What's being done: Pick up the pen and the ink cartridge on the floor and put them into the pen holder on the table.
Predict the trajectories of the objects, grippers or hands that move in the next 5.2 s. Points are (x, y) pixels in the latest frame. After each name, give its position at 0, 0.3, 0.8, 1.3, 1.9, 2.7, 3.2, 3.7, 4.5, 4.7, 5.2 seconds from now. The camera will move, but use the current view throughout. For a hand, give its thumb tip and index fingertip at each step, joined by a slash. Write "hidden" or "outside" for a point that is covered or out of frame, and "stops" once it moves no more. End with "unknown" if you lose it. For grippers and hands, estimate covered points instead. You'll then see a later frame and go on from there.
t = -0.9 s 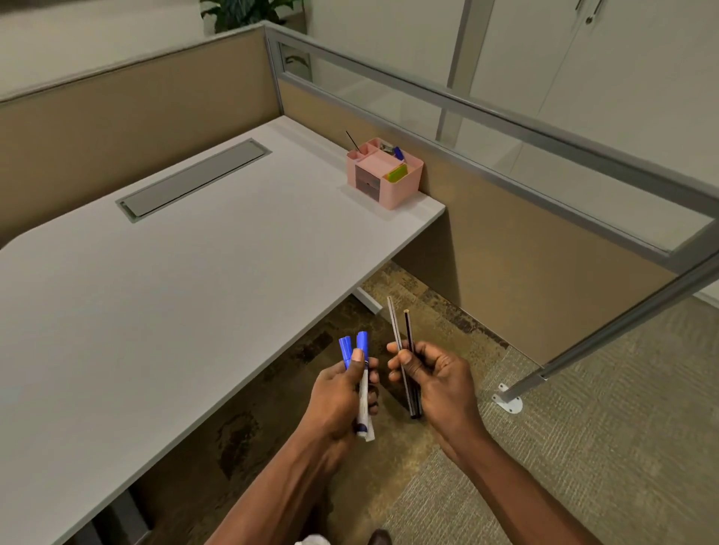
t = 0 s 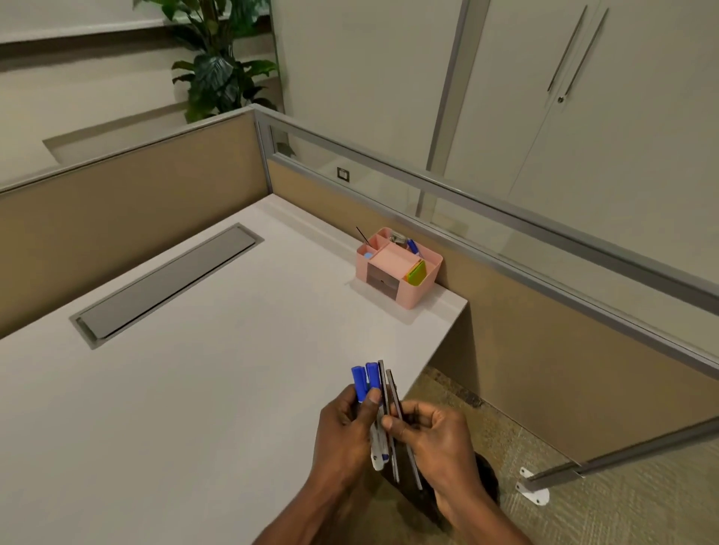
blue-capped white pens: (372, 410) (369, 377) (387, 286) (416, 239) (417, 231) (419, 247) (412, 240) stops
black and silver striped pencil: (389, 420) (380, 391) (398, 299) (425, 242) (430, 227) (431, 240) (421, 230) (390, 217) (369, 224) stops
thin dark pencil: (404, 428) (389, 381) (409, 293) (434, 241) (437, 235) (428, 244) (424, 238) (402, 219) (388, 220) (386, 216) (380, 204)
left hand: (374, 389)/(389, 386) (372, 360)/(376, 357) (386, 276)/(385, 279) (414, 231)/(409, 228) (418, 225)/(411, 224) (424, 248)/(413, 242) (403, 248)/(394, 244) (401, 295)/(385, 265) (396, 306)/(387, 264) stops
right hand: (382, 419)/(384, 410) (374, 387)/(374, 374) (394, 293)/(390, 289) (424, 237)/(424, 231) (431, 236)/(432, 234) (430, 252)/(434, 245) (420, 234)/(421, 236) (390, 217)/(392, 215) (373, 215)/(383, 223) (381, 199)/(381, 209) (379, 178)/(369, 185)

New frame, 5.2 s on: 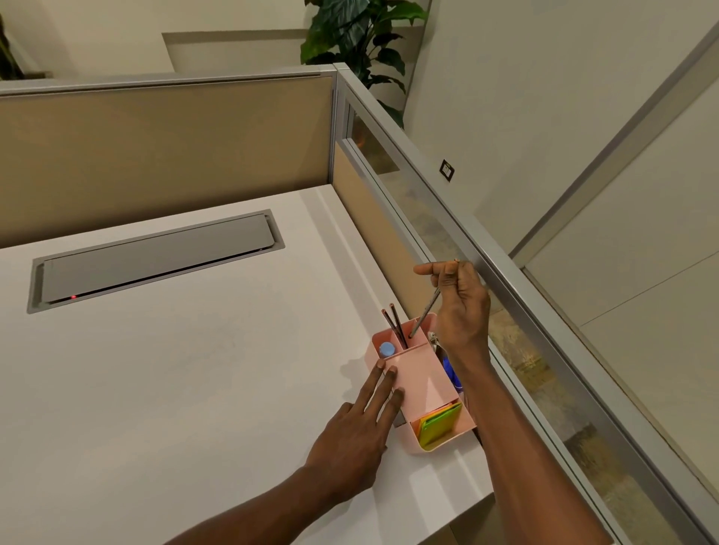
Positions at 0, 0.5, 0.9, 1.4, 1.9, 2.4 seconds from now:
thin dark pencil: (428, 308) (420, 317) (408, 326) (401, 323) stops
left hand: (390, 444)/(400, 384) (386, 445)/(400, 387) (383, 445)/(400, 387) (385, 441)/(400, 387) (385, 441)/(401, 386) (347, 436)/(350, 395)
right hand: (446, 266)/(425, 269) (419, 299)/(418, 297) (407, 326)/(412, 316) (394, 332)/(404, 314) (394, 334)/(405, 317) (386, 367)/(395, 353)

